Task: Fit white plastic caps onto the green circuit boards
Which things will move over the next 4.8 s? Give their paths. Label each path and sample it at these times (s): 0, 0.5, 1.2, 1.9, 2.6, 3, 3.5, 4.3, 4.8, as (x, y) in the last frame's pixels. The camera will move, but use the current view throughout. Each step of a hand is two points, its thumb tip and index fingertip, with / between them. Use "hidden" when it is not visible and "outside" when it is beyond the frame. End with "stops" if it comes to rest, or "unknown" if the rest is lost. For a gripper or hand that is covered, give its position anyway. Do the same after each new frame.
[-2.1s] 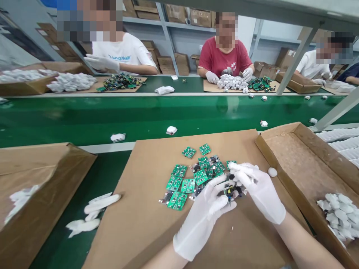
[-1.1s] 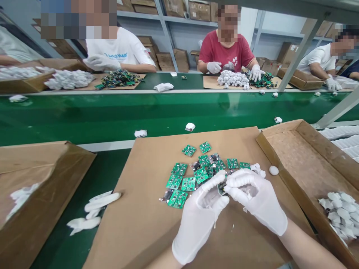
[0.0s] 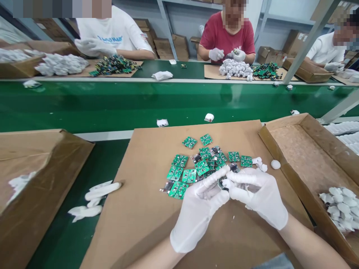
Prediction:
green circuit board: (223, 183) (223, 183) (223, 183) (225, 190) (227, 188) (227, 189) (228, 193) (227, 199) (228, 198)
white plastic cap: (227, 183) (228, 183) (226, 182) (227, 191) (227, 188) (229, 189) (229, 192) (226, 197) (226, 196)
white plastic cap: hidden hidden hidden hidden hidden hidden hidden (255, 170) (250, 180)
left hand: (230, 190)/(225, 169) (231, 190)/(227, 170) (230, 188)/(225, 170) (226, 188)/(236, 175) (228, 182)/(232, 171) (230, 182)/(234, 174) (231, 184)/(237, 177) (224, 189)/(229, 209) (225, 188)/(227, 209)
right hand: (226, 187)/(222, 181) (228, 193)/(223, 183) (231, 184)/(224, 189) (234, 199)/(225, 173) (270, 192)/(260, 179) (272, 187)/(260, 170) (269, 190)/(260, 179) (262, 189)/(260, 179) (255, 194)/(255, 185)

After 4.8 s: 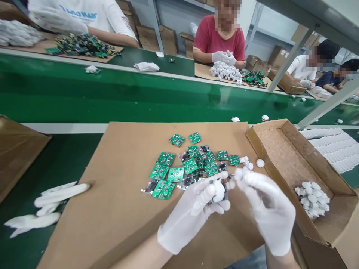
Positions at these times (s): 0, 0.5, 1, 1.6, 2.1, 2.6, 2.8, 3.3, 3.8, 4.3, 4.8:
green circuit board: (219, 192) (219, 188) (219, 188) (220, 189) (226, 200) (227, 203) (228, 204) (228, 209) (226, 203) stops
white plastic cap: (218, 191) (219, 186) (219, 186) (220, 187) (223, 198) (223, 203) (223, 205) (225, 211) (219, 206) (221, 204) (220, 203)
white plastic cap: (240, 176) (258, 185) (260, 180) (267, 191) (248, 201) (234, 206) (235, 209) (236, 210) (231, 208) (229, 208) (228, 205)
left hand: (218, 182)/(218, 203) (219, 178)/(218, 198) (219, 179)/(217, 198) (220, 180)/(216, 202) (221, 190)/(217, 214) (222, 197)/(218, 221) (222, 200)/(223, 221) (232, 207)/(223, 229) (222, 197)/(215, 226) (236, 198)/(219, 216) (244, 212)/(219, 235)
right hand: (244, 188)/(245, 178) (259, 181)/(253, 175) (273, 187)/(260, 172) (272, 186)/(262, 176) (245, 201)/(257, 187) (241, 208)/(243, 198) (242, 200)/(255, 186) (236, 197)/(237, 180) (250, 215)/(245, 180) (218, 219)/(232, 183) (227, 217)/(233, 196)

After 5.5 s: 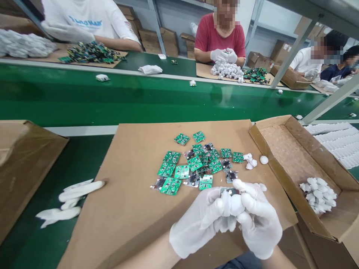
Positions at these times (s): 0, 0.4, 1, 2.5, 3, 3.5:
green circuit board: (231, 200) (230, 203) (230, 201) (236, 216) (231, 212) (229, 176)
white plastic cap: (226, 203) (227, 208) (227, 203) (233, 215) (229, 207) (223, 174)
white plastic cap: (236, 205) (236, 208) (235, 204) (242, 214) (237, 209) (232, 176)
left hand: (226, 201)/(225, 222) (224, 210)/(226, 220) (221, 198)/(218, 220) (236, 210)/(242, 228) (226, 196)/(226, 218) (206, 170)/(231, 187)
right hand: (239, 219)/(245, 200) (241, 225)/(248, 193) (251, 241)/(243, 182) (235, 234)/(236, 184) (229, 236)/(232, 178) (222, 175)/(232, 133)

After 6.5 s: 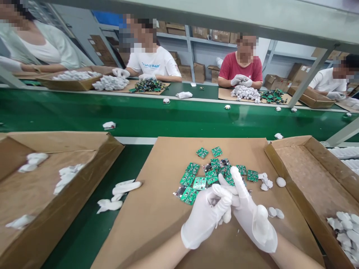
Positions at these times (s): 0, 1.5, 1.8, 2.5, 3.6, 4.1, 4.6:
left hand: (234, 195)/(237, 209) (239, 199)/(236, 208) (235, 194)/(233, 200) (243, 200)/(243, 207) unknown
right hand: (259, 209)/(227, 170) (237, 192)/(233, 165) unknown

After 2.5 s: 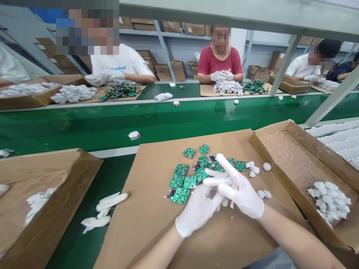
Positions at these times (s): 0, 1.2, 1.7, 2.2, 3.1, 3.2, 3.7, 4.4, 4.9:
right hand: (216, 186)/(213, 156) outside outside unknown

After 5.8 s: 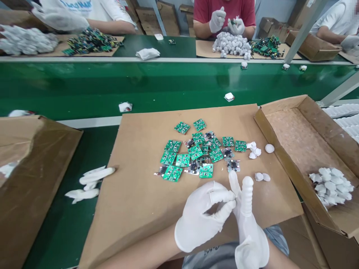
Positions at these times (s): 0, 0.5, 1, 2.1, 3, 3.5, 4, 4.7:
green circuit board: (233, 166) (233, 166) (233, 166) (233, 166) (233, 173) (233, 177) (235, 185) (237, 182)
left hand: (231, 197)/(233, 202) (237, 202)/(230, 209) (244, 207)/(242, 210) (236, 207)/(241, 209) (244, 171)/(249, 157) (232, 178)/(238, 162) (233, 178)/(238, 173) (236, 185)/(241, 168)

